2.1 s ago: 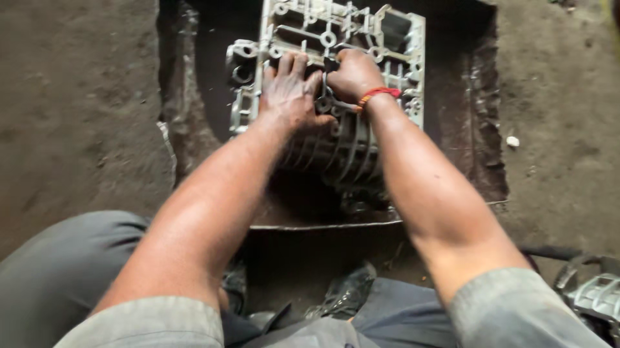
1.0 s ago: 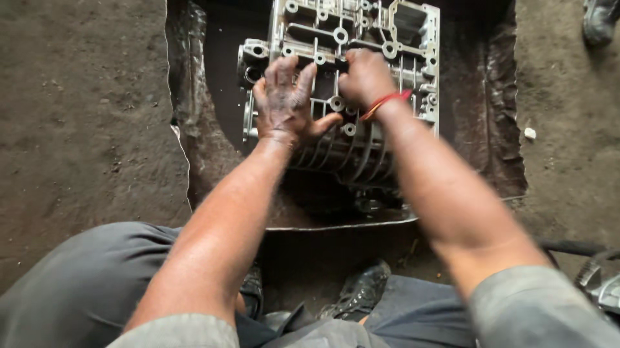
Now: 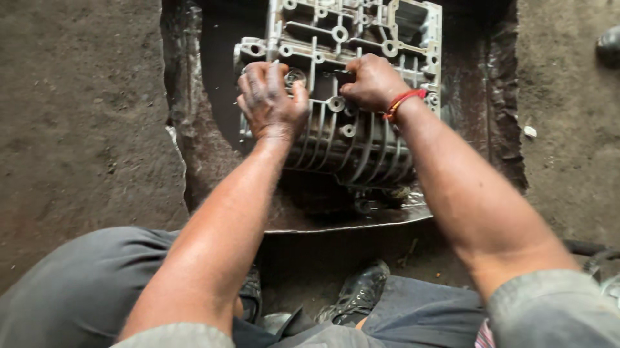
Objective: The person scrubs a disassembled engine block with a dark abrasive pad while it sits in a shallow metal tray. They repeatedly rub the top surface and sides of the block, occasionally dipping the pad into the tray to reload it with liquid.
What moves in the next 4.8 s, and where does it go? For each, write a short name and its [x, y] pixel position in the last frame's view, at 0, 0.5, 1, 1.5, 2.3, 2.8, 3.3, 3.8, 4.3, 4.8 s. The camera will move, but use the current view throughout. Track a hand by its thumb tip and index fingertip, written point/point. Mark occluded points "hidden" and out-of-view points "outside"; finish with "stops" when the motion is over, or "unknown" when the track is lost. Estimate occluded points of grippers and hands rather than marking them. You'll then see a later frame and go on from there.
dark abrasive pad: [345, 77] [342, 66] [341, 75] [347, 72] [339, 66] [340, 81] [439, 68] [422, 87] [421, 97] [419, 97]
left hand: [297, 87]/[284, 72] [315, 95]/[308, 85] [320, 106]/[309, 97] [311, 103]/[300, 70] [316, 108]/[305, 83] [314, 106]/[303, 86] [311, 103]/[302, 91] [314, 102]/[304, 90] stops
right hand: [345, 81]/[349, 77] [347, 78]/[347, 69] [344, 76]/[347, 71] [348, 79]/[350, 71] [349, 76]/[348, 71] [350, 80]/[348, 74] [424, 80]/[432, 71] [431, 86]/[425, 80] [428, 103]/[425, 95] [430, 96]/[427, 88]

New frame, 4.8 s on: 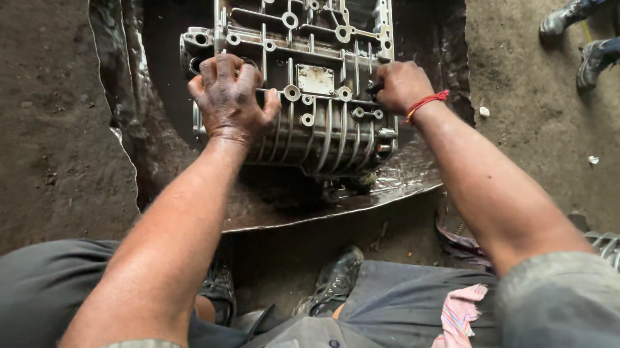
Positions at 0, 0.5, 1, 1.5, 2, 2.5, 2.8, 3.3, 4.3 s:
dark abrasive pad: [375, 86] [362, 78] [361, 90] [360, 85] [353, 72] [363, 85] [361, 78] [365, 83] [382, 56]
left hand: [272, 93]/[258, 84] [269, 93]/[254, 84] [272, 95]/[253, 83] [271, 93]/[254, 81] [272, 96]/[254, 84] [271, 93]/[252, 83] [271, 95]/[252, 82] [271, 95]/[250, 76] [268, 93]/[249, 74]
right hand: [385, 84]/[382, 77] [370, 80]/[367, 70] [370, 86]/[368, 81] [373, 82]/[370, 75] [369, 75]/[365, 71] [373, 81]/[368, 75] [373, 84]/[367, 78] [372, 78]/[367, 72] [379, 63]/[388, 50]

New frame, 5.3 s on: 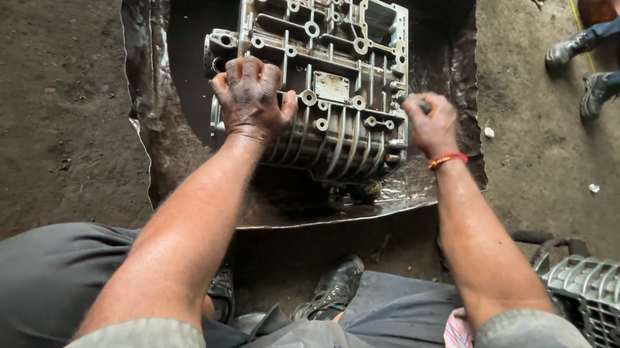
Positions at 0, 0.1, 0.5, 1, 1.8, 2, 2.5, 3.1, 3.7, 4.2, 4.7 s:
dark abrasive pad: [418, 105] [396, 89] [387, 102] [380, 85] [382, 83] [382, 72] [385, 76] [453, 110] [428, 107] [408, 116] [422, 130]
left hand: [290, 95]/[273, 81] [290, 95]/[274, 80] [289, 95]/[273, 79] [289, 98]/[272, 82] [287, 96]/[270, 82] [287, 96]/[271, 82] [289, 97]/[272, 85] [285, 104]/[268, 89] [436, 103]/[418, 99] [408, 107]/[405, 107] [417, 123]/[395, 113]
right hand: [407, 103]/[411, 101] [404, 87]/[404, 86] [382, 97]/[396, 89] [382, 90]/[379, 74] [384, 86]/[388, 83] [382, 79]/[390, 73] [384, 81]/[392, 75] [452, 105]/[452, 102] [416, 133]/[430, 102] [433, 134]/[427, 119] [426, 135]/[429, 118]

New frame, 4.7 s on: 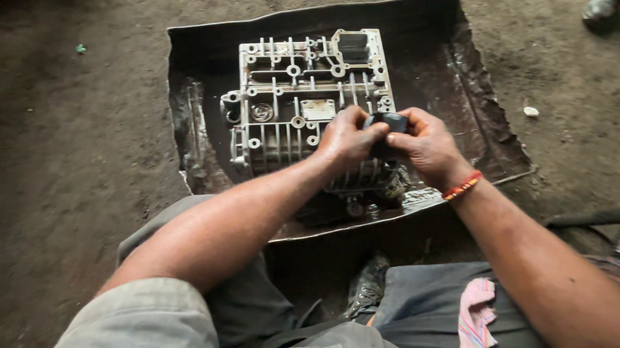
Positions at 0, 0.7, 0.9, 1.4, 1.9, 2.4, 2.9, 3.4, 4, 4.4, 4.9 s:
dark abrasive pad: [387, 131] [385, 130] [390, 133] [408, 142] [358, 101] [365, 105] [364, 111] [372, 80] [380, 86] [370, 77] [369, 80]
left hand: [382, 128]/[365, 125] [379, 125]/[379, 127] [379, 132]/[376, 131] [281, 94]/[256, 89] [300, 116]/[273, 96] [303, 112]/[275, 94] [312, 115]/[276, 93] stops
right hand: [387, 134]/[387, 121] [390, 129]/[388, 118] [388, 130]/[385, 122] [399, 139]/[399, 136] [357, 102]/[361, 92] [369, 110]/[371, 103] [369, 109]/[370, 101] [370, 85]/[375, 76] [374, 88]/[379, 84] [373, 84]/[374, 79] [370, 85]/[373, 81]

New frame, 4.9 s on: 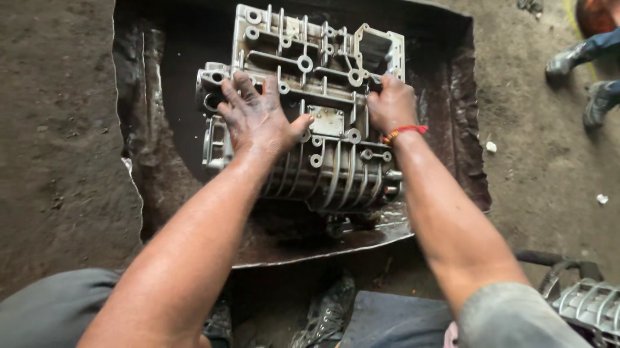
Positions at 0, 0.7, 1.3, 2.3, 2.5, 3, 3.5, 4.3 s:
dark abrasive pad: [375, 86] [376, 107] [375, 104] [360, 122] [359, 109] [363, 122] [564, 159] [406, 121]
left hand: [309, 118]/[265, 74] [311, 112]/[265, 68] [309, 113]/[263, 67] [312, 122]/[271, 80] [312, 119]/[271, 76] [305, 117]/[264, 73] [286, 108]/[242, 66] [302, 110]/[258, 65]
right hand: [375, 92]/[379, 88] [371, 114]/[376, 107] [372, 113]/[377, 108] [370, 124]/[366, 117] [365, 123]/[362, 114] [366, 126]/[367, 117] [554, 154]/[555, 157] [403, 127]/[407, 120]

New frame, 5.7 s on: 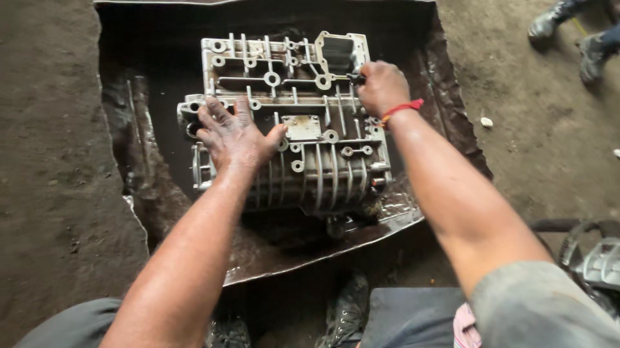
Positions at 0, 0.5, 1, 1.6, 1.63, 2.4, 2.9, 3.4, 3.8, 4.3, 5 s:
dark abrasive pad: [356, 78] [343, 91] [347, 90] [328, 97] [329, 101] [291, 84] [308, 93] [320, 87] [297, 88] [271, 94] [272, 96]
left hand: [285, 128]/[239, 95] [287, 130]/[242, 97] [285, 130]/[238, 96] [285, 128]/[238, 96] [284, 128]/[238, 96] [283, 127]/[237, 95] [288, 127]/[240, 96] [291, 131]/[245, 98] [287, 131]/[241, 98] [286, 130]/[242, 98] [290, 134]/[231, 85]
right hand: [361, 85]/[360, 79] [353, 90]/[345, 85] [356, 93]/[347, 88] [343, 101]/[331, 92] [344, 104]/[331, 96] [308, 88]/[298, 82] [318, 95]/[310, 84] [325, 89]/[320, 86] [303, 90]/[293, 91] [277, 89]/[271, 84] [275, 91]/[269, 84]

